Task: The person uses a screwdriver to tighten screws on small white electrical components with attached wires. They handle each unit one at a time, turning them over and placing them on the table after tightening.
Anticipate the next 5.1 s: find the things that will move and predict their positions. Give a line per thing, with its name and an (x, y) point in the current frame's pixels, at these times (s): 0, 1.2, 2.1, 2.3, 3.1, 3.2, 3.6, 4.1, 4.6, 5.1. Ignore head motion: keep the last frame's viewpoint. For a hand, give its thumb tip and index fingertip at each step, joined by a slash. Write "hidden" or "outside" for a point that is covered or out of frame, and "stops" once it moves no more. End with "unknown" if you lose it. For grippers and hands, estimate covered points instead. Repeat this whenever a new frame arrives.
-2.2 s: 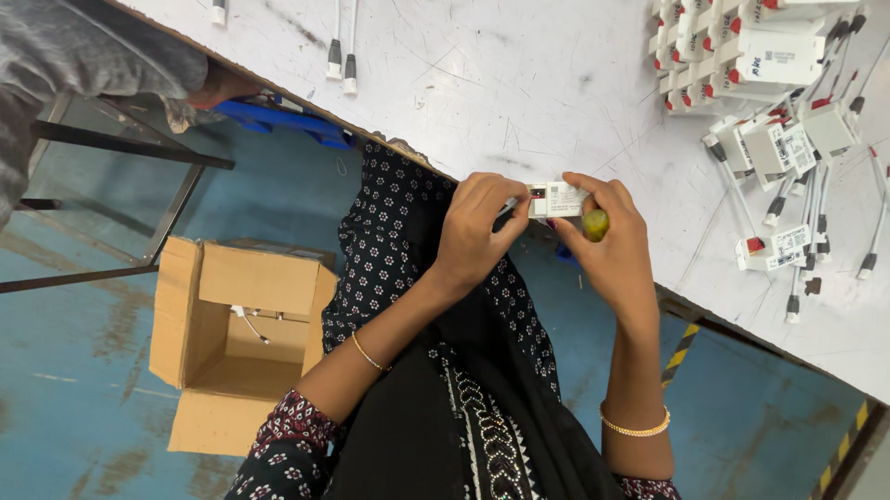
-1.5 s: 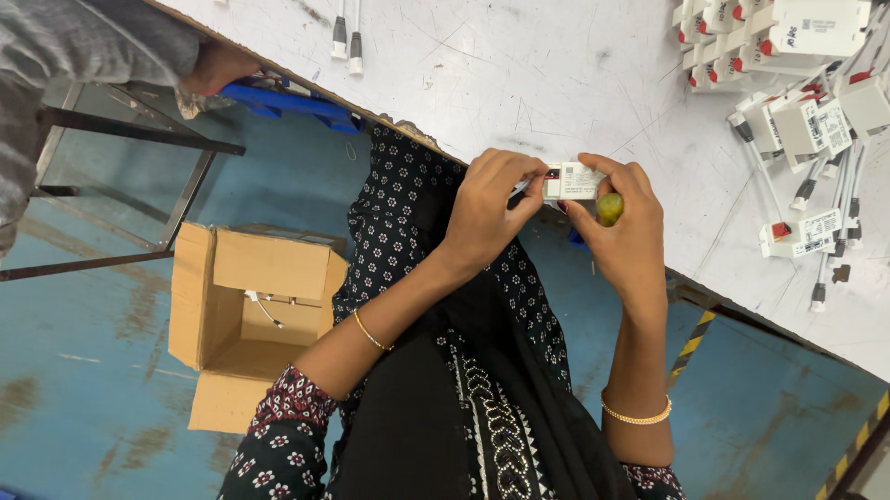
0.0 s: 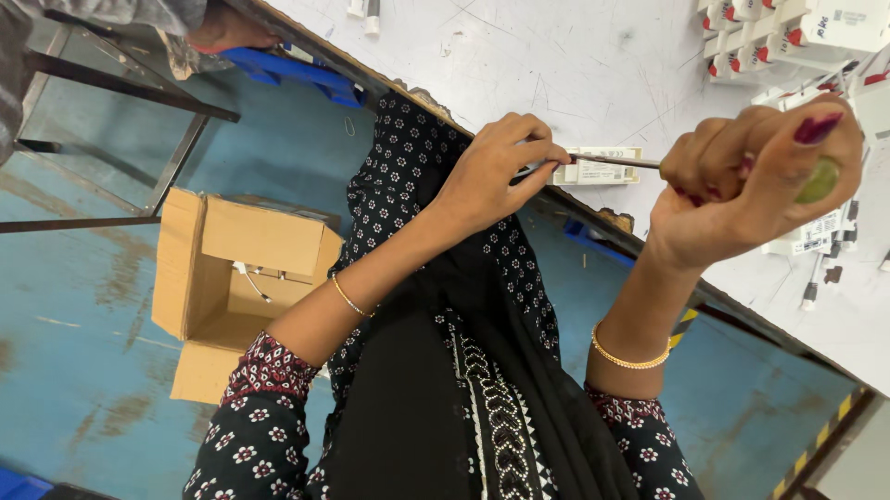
green-handled screwdriver: (723, 171) (714, 156) (718, 160) (721, 164) (715, 176) (719, 176) (720, 139) (622, 150) (660, 235) (685, 306)
white LED driver module: (601, 165) (602, 161) (609, 161) (610, 154) (611, 156) (610, 156) (601, 135) (583, 123) (599, 184) (611, 238)
short white connector wire: (528, 169) (464, 159) (467, 164) (469, 160) (473, 171) (474, 172) (467, 138) (467, 114) (439, 147) (502, 200)
left hand: (553, 168)/(559, 161) (563, 161)/(561, 148) (567, 163)/(562, 152) (568, 157)/(565, 145) (569, 167)/(566, 155) (560, 168)/(566, 155) (557, 143)/(558, 134) (550, 112)/(550, 104) (533, 171)/(554, 166) (540, 222)/(549, 205)
right hand: (808, 136)/(769, 168) (801, 90)/(762, 154) (794, 94)/(770, 148) (806, 102)/(781, 150) (800, 111)/(775, 170) (809, 113)/(781, 167) (802, 78)/(761, 127) (587, 147)/(613, 84) (603, 214)/(648, 150) (608, 271)/(669, 199)

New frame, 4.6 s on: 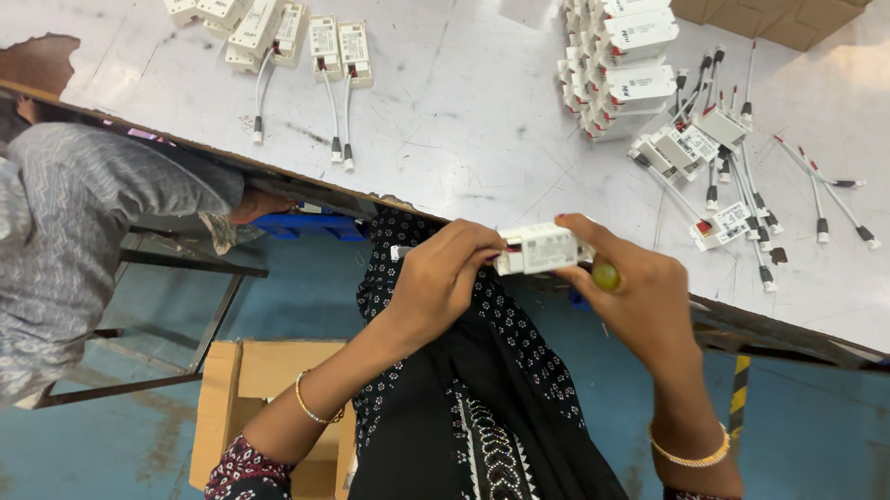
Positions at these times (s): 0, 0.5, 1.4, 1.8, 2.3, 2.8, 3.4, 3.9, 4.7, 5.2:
green-handled screwdriver: (605, 276) (635, 322) (553, 264) (571, 264) (587, 233) (604, 212) (597, 214) (597, 193) (553, 188) (571, 276)
white LED driver module: (540, 249) (547, 282) (491, 253) (500, 257) (412, 211) (378, 32) (371, 42) stops
white LED driver module: (256, 25) (256, 25) (256, 25) (256, 25) (256, 25) (256, 25) (256, 25) (256, 25) (247, 20) (368, 36)
white LED driver module: (222, 7) (222, 7) (222, 7) (222, 7) (222, 7) (222, 7) outside outside outside (373, 4)
short white connector wire: (414, 253) (463, 277) (383, 260) (458, 252) (372, 241) (340, 108) (340, 100) stops
left hand: (485, 250)/(496, 242) (491, 280)/(492, 265) (480, 249)/(469, 238) (492, 271)/(475, 242) (431, 235)/(414, 214) (408, 35)/(376, 6) outside outside outside (392, 46)/(353, 10)
right hand: (556, 272)/(567, 217) (568, 312)/(585, 243) (516, 269)/(524, 225) (532, 277)/(532, 231) (552, 233)/(557, 207) (588, 198)/(599, 184) (584, 201)/(591, 189) (566, 183)/(569, 159) (524, 182)/(528, 155) (534, 286)/(517, 247)

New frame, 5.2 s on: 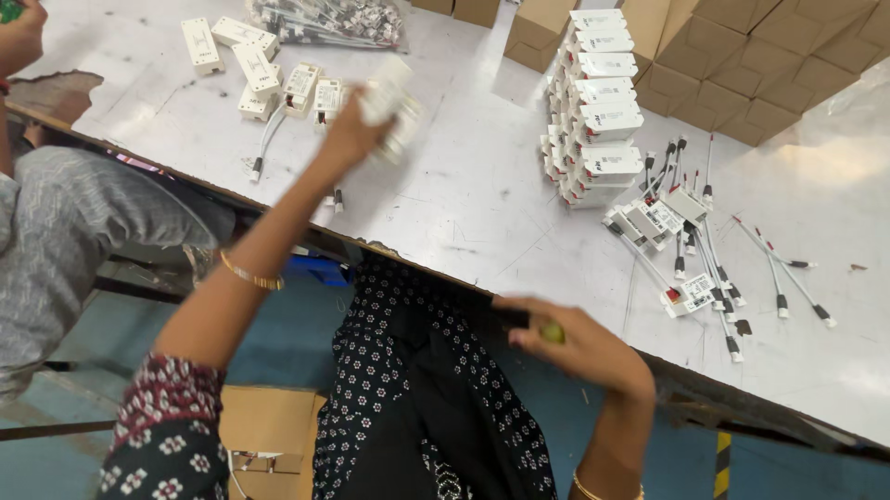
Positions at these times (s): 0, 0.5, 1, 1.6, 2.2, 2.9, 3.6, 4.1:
green-handled screwdriver: (552, 333) (555, 284) (545, 283) (521, 282) (752, 306) (522, 349) (545, 321) (532, 303)
white LED driver module: (381, 106) (514, 267) (514, 260) (506, 252) (513, 261) stops
white LED driver module: (388, 81) (491, 221) (485, 225) (494, 228) (510, 232) stops
short white connector wire: (773, 275) (773, 275) (773, 275) (773, 275) (729, 276) (504, 303) (485, 296) (477, 270)
left hand: (400, 114)/(368, 82) (487, 220)/(492, 239) (480, 223)/(478, 212) (477, 287)/(479, 200) (482, 261)/(480, 196) (504, 277)/(515, 267) (486, 308)/(494, 302) (494, 267)/(496, 265)
right hand: (516, 341)/(502, 302) (524, 280)/(526, 238) (516, 278)/(523, 240) (501, 274)/(503, 243) (728, 309)/(741, 315) (488, 336)/(493, 338) (513, 301)/(510, 300) (514, 271)/(511, 273)

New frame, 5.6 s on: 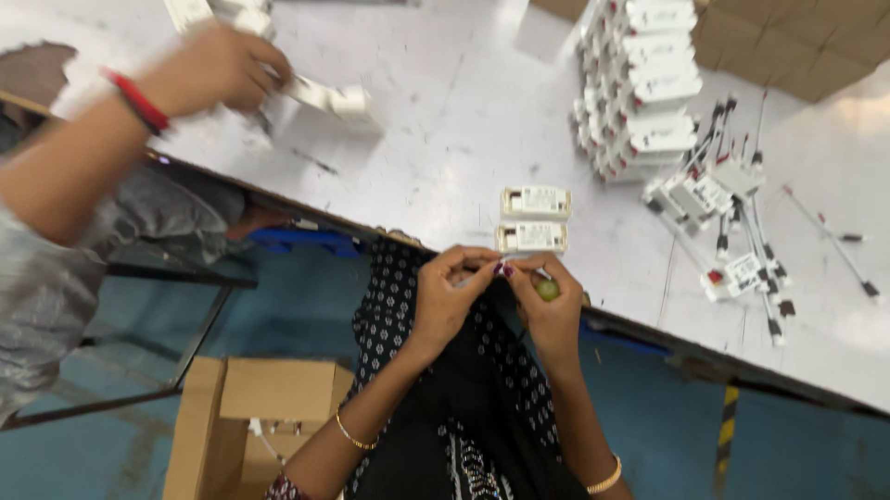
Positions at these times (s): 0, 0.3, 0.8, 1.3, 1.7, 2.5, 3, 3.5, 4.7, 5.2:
green-handled screwdriver: (545, 290) (575, 292) (612, 225) (589, 225) (597, 226) (604, 234) (601, 236) (605, 233) (594, 230) (597, 236)
short white connector wire: (480, 268) (463, 267) (469, 255) (470, 261) (473, 263) (473, 263) (473, 265) (465, 267) (432, 264) (437, 282)
left hand: (494, 266)/(497, 254) (492, 257)/(493, 248) (501, 250)/(503, 241) (500, 259)/(502, 251) (505, 261)/(505, 253) (507, 262)/(508, 254) stops
right hand: (511, 269)/(513, 271) (556, 254)/(550, 250) (643, 168)/(646, 163) (607, 160)/(606, 158) (626, 162)/(625, 160) (648, 170)/(648, 168) (645, 169)/(643, 175) (650, 166)/(646, 177) (623, 177)/(629, 171) (638, 174)/(638, 183)

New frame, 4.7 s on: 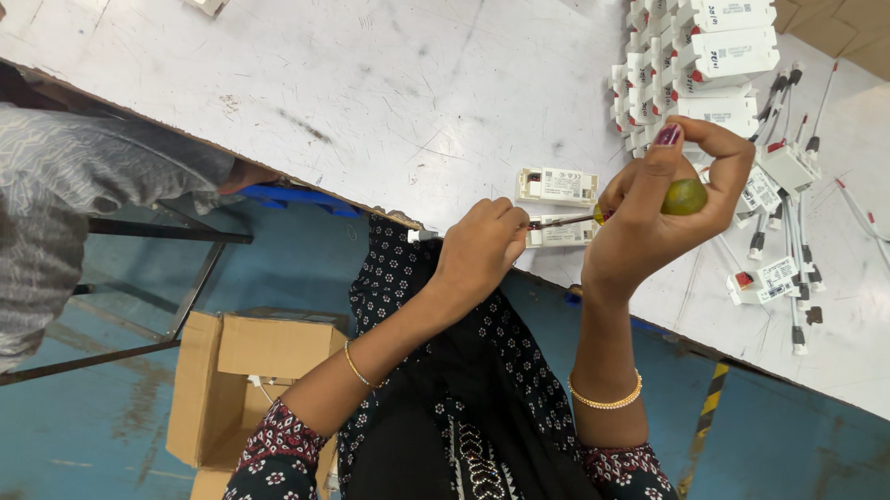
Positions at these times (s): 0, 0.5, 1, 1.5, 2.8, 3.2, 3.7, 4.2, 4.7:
green-handled screwdriver: (622, 210) (624, 217) (625, 222) (624, 221) (620, 219) (623, 220) (642, 196) (633, 206) (609, 288)
white LED driver module: (562, 231) (562, 231) (562, 231) (562, 231) (562, 231) (562, 231) (573, 219) (574, 215) (543, 282)
short white connector wire: (438, 235) (442, 254) (439, 255) (439, 252) (449, 253) (448, 249) (473, 194) (456, 193) (417, 253)
left hand: (525, 232)/(522, 224) (525, 235)/(520, 229) (522, 237)/(518, 234) (523, 236)/(519, 230) (529, 226)/(524, 221) (534, 231)/(528, 224) (539, 211)/(551, 207) (539, 200)/(537, 190) (498, 262)/(504, 249)
right hand: (663, 151)/(673, 144) (683, 149)/(681, 159) (685, 157)/(681, 168) (681, 161)/(680, 167) (671, 165)/(679, 166) (668, 169)/(676, 175) (690, 133)/(689, 155) (599, 193)/(614, 150) (556, 286)/(562, 227)

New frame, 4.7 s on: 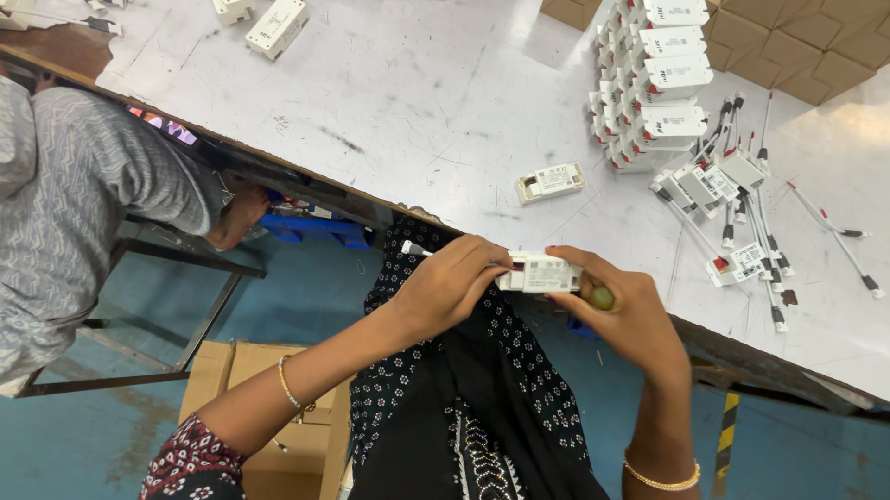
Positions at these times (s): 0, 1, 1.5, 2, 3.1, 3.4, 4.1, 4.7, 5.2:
green-handled screwdriver: (601, 297) (646, 269) (737, 265) (834, 269) outside (864, 274) (551, 304) (593, 301) (589, 297)
white LED driver module: (540, 274) (336, 14) stops
white LED driver module: (549, 182) (549, 182) (559, 195) (586, 208) (554, 207) stops
short white connector wire: (430, 254) (285, 62) stops
short white connector wire: (839, 242) (839, 242) (839, 242) (833, 232) (866, 253) (822, 255) (536, 284) (515, 301) (514, 300)
left hand: (499, 273)/(504, 260) (477, 161)/(463, 130) (539, 214)/(540, 183) (537, 213)/(538, 175) (511, 180)/(521, 161) (511, 163)/(522, 158) (547, 239)/(558, 226) (529, 278)/(535, 273) (527, 279)/(542, 280)
right hand: (553, 299)/(554, 244) (630, 254)/(632, 245) (713, 248)/(716, 241) (818, 254)/(845, 241) (862, 270)/(878, 263) (819, 259)/(822, 251) (518, 282)/(522, 285) (556, 276)/(552, 274) (557, 273)/(554, 273)

